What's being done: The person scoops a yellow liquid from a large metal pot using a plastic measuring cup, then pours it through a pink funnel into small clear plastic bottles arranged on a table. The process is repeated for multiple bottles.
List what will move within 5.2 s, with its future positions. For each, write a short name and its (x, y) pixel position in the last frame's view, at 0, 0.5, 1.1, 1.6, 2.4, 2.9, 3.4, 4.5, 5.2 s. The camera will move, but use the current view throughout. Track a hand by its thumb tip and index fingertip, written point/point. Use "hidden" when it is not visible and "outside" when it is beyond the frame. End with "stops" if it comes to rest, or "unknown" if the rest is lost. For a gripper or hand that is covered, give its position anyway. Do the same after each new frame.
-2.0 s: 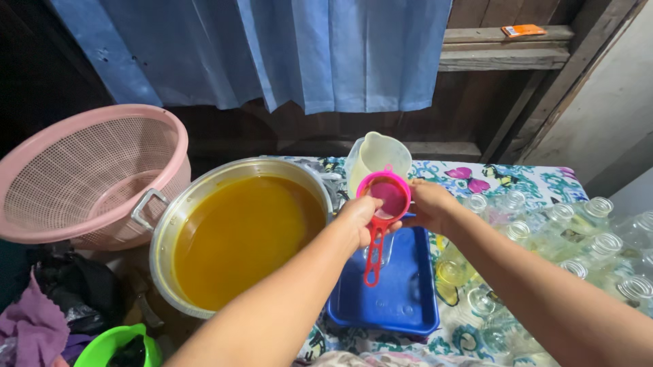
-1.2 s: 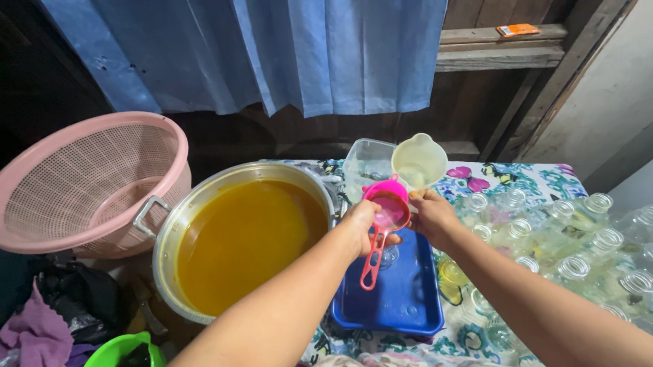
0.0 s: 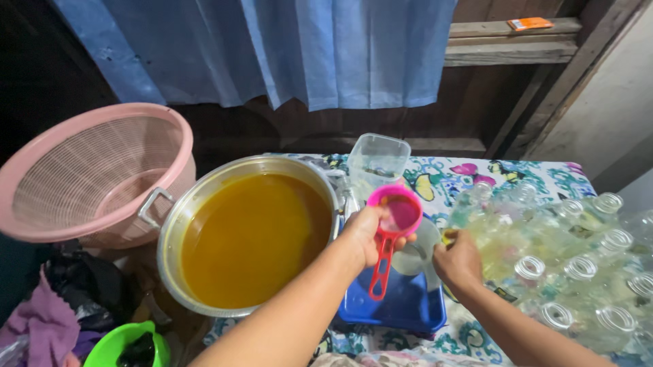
pink plastic funnel: (394, 208) (342, 169) (343, 162) (371, 165) (381, 152) (384, 151) (375, 93) (189, 131) (196, 135)
small red strainer: (393, 229) (343, 189) (343, 183) (362, 185) (367, 164) (362, 153) (352, 100) (165, 143) (175, 143)
translucent plastic measuring cup: (416, 250) (395, 238) (395, 238) (395, 238) (395, 238) (395, 238) (411, 248) (215, 199) (200, 219)
small clear plastic bottle: hidden (359, 240) (364, 230) (375, 211) (381, 204) (375, 209) (383, 166) (218, 193) (215, 197)
left hand: (388, 209)/(404, 212) (340, 180)/(348, 174) (343, 176)/(353, 174) (360, 184)/(371, 175) (399, 192)/(384, 172) (399, 184)/(384, 175) (400, 130)/(390, 120) (222, 158)/(212, 150) (223, 163)/(214, 153)
right hand: (439, 242)/(451, 234) (358, 209)/(373, 195) (348, 229)/(365, 207) (362, 226)/(383, 195) (364, 224)/(389, 195) (395, 226)/(422, 193) (425, 257)/(445, 261) (291, 202)/(299, 199) (293, 223)/(297, 222)

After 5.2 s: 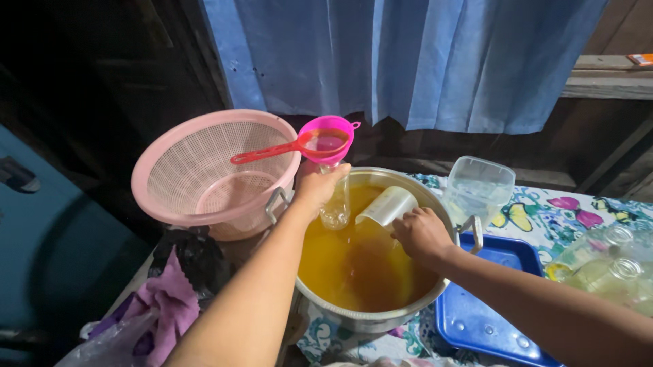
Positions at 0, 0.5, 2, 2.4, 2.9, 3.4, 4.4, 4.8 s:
pink plastic funnel: (325, 140) (329, 133) (329, 125) (330, 125) (333, 127) (334, 128) (477, 65) (559, 99)
small red strainer: (306, 145) (311, 139) (307, 127) (309, 125) (315, 124) (316, 125) (450, 47) (525, 99)
translucent plastic measuring cup: (387, 212) (390, 226) (404, 117) (394, 115) (391, 117) (389, 119) (612, 118) outside
small clear plastic bottle: (334, 199) (340, 192) (340, 194) (337, 194) (336, 196) (336, 196) (448, 161) (525, 194)
left hand: (347, 168)/(335, 158) (352, 160)/(339, 149) (350, 154)/(343, 154) (350, 153)/(342, 153) (352, 157)/(343, 158) (352, 159)/(342, 159) (486, 111)/(480, 95) (571, 146)/(556, 145)
right hand: (397, 235)/(399, 234) (393, 233)/(397, 235) (447, 77)/(446, 91) (433, 71)/(434, 82) (427, 74)/(430, 83) (416, 72)/(413, 76) outside outside

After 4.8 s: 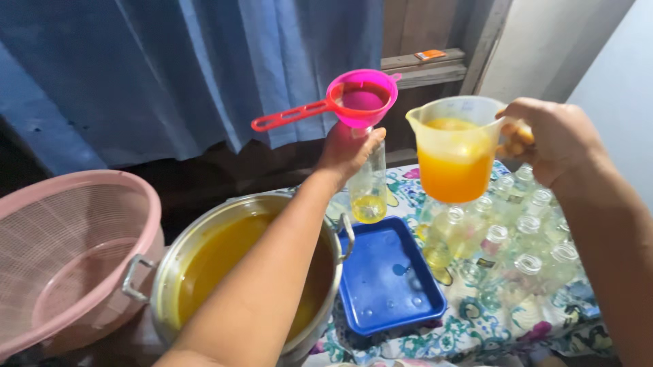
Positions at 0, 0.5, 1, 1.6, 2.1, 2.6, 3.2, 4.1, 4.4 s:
pink plastic funnel: (362, 98) (368, 158) (356, 186) (357, 185) (353, 185) (353, 186) (354, 184) (358, 182) (356, 178)
small red strainer: (340, 103) (349, 160) (337, 195) (341, 192) (336, 191) (337, 191) (338, 190) (342, 186) (340, 184)
translucent plastic measuring cup: (456, 149) (439, 165) (422, 180) (417, 189) (410, 188) (411, 187) (410, 184) (413, 181) (412, 178)
small clear plastic bottle: (367, 180) (367, 215) (354, 232) (362, 238) (353, 238) (358, 240) (359, 239) (359, 237) (357, 232)
left hand: (383, 133)/(375, 135) (386, 184)/(376, 168) (372, 215)/(354, 194) (376, 214)/(361, 195) (367, 216)/(355, 200) (370, 217)/(358, 196) (370, 216)/(358, 198) (373, 213)/(359, 192) (372, 210)/(354, 190)
right hand: (507, 111)/(506, 117) (481, 128)/(478, 137) (452, 141)/(447, 151) (441, 157)/(439, 163) (424, 157)/(426, 161) (422, 154)/(424, 158) (420, 151)/(423, 152) (419, 146)/(424, 150) (417, 144)/(421, 148)

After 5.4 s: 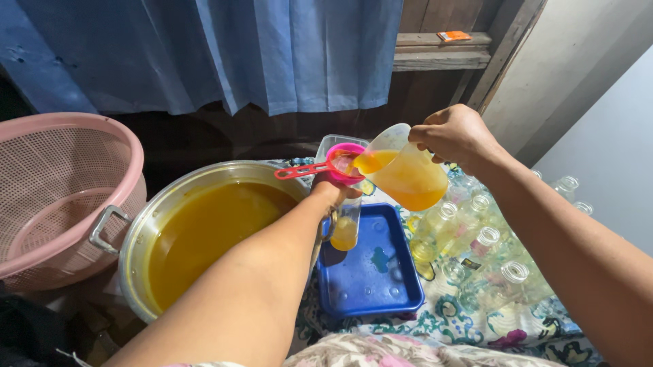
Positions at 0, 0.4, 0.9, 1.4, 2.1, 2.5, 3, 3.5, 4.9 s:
pink plastic funnel: (348, 163) (347, 164) (349, 166) (350, 166) (352, 165) (350, 165) (352, 165) (362, 166) (358, 175)
small red strainer: (332, 166) (332, 168) (333, 169) (334, 168) (335, 167) (335, 168) (336, 167) (346, 163) (339, 170)
translucent plastic measuring cup: (404, 168) (403, 166) (404, 166) (405, 164) (407, 163) (405, 162) (405, 161) (413, 164) (418, 169)
left hand: (361, 196)/(346, 176) (361, 197)/(348, 174) (362, 200)/(349, 176) (363, 199)/(350, 176) (363, 200)/(350, 176) (363, 200)/(350, 176) (362, 200)/(351, 177) (363, 202)/(360, 173) (323, 185)/(320, 168)
right hand: (413, 133)/(417, 139) (411, 131)/(414, 137) (412, 132)/(415, 136) (410, 130)/(416, 135) (411, 131)/(420, 140) (407, 130)/(416, 138) (407, 129)/(416, 136) (429, 129)/(434, 136) (442, 134)/(443, 141)

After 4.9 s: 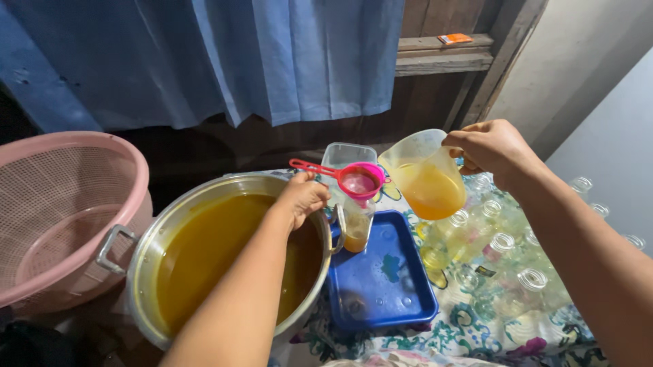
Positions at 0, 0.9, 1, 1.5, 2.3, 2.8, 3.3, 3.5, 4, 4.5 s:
pink plastic funnel: (363, 180) (363, 180) (363, 180) (364, 185) (359, 185) (353, 185) (354, 186) (356, 187) (360, 182) (350, 175)
small red strainer: (344, 177) (349, 187) (348, 187) (362, 200) (357, 187) (349, 189) (351, 190) (352, 193) (360, 198) (355, 190)
translucent plastic measuring cup: (424, 174) (425, 171) (425, 170) (425, 173) (429, 184) (415, 175) (396, 180) (399, 182) (399, 190) (394, 193)
left hand: (328, 193)/(325, 176) (324, 190)/(319, 185) (328, 185)/(326, 188) (350, 175)/(341, 194) (364, 173)/(372, 163) (337, 184)/(339, 176) (339, 179)/(349, 166) (342, 189)/(340, 176) (354, 195)/(341, 173) (352, 192)/(346, 188)
right hand: (447, 139)/(449, 146) (451, 135)/(451, 144) (451, 135)/(452, 144) (449, 137)/(450, 145) (455, 151)/(454, 162) (435, 153)/(424, 169) (409, 170)/(397, 178) (406, 173)/(396, 181) (405, 180)/(397, 186) (400, 185)/(392, 194)

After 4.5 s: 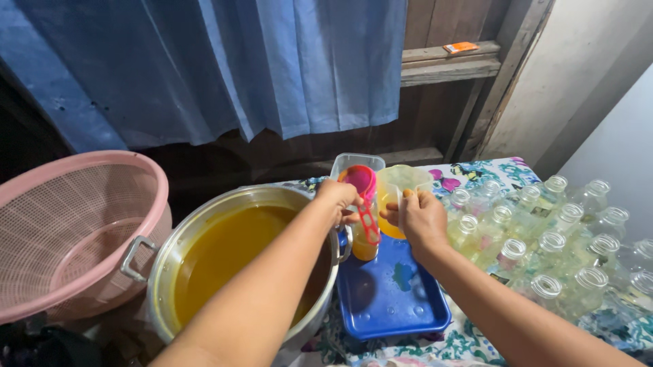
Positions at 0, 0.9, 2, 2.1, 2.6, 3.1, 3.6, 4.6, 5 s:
pink plastic funnel: (359, 182) (361, 182) (370, 189) stops
translucent plastic measuring cup: (402, 199) (405, 204) (425, 170) (424, 170) (429, 170) (435, 164) (437, 162) (431, 163) (431, 163)
left hand: (361, 199)/(355, 195) (367, 189)/(367, 189) (356, 197)/(356, 204) (355, 198)/(356, 205) (356, 200)/(361, 201) stops
right hand: (407, 191)/(400, 201) (414, 201)/(407, 206) (441, 139)/(449, 156) (440, 139)/(448, 157) (437, 140)/(447, 152) (441, 131)/(444, 137) (442, 130)/(446, 136) (432, 131)/(438, 136) (429, 132)/(434, 136)

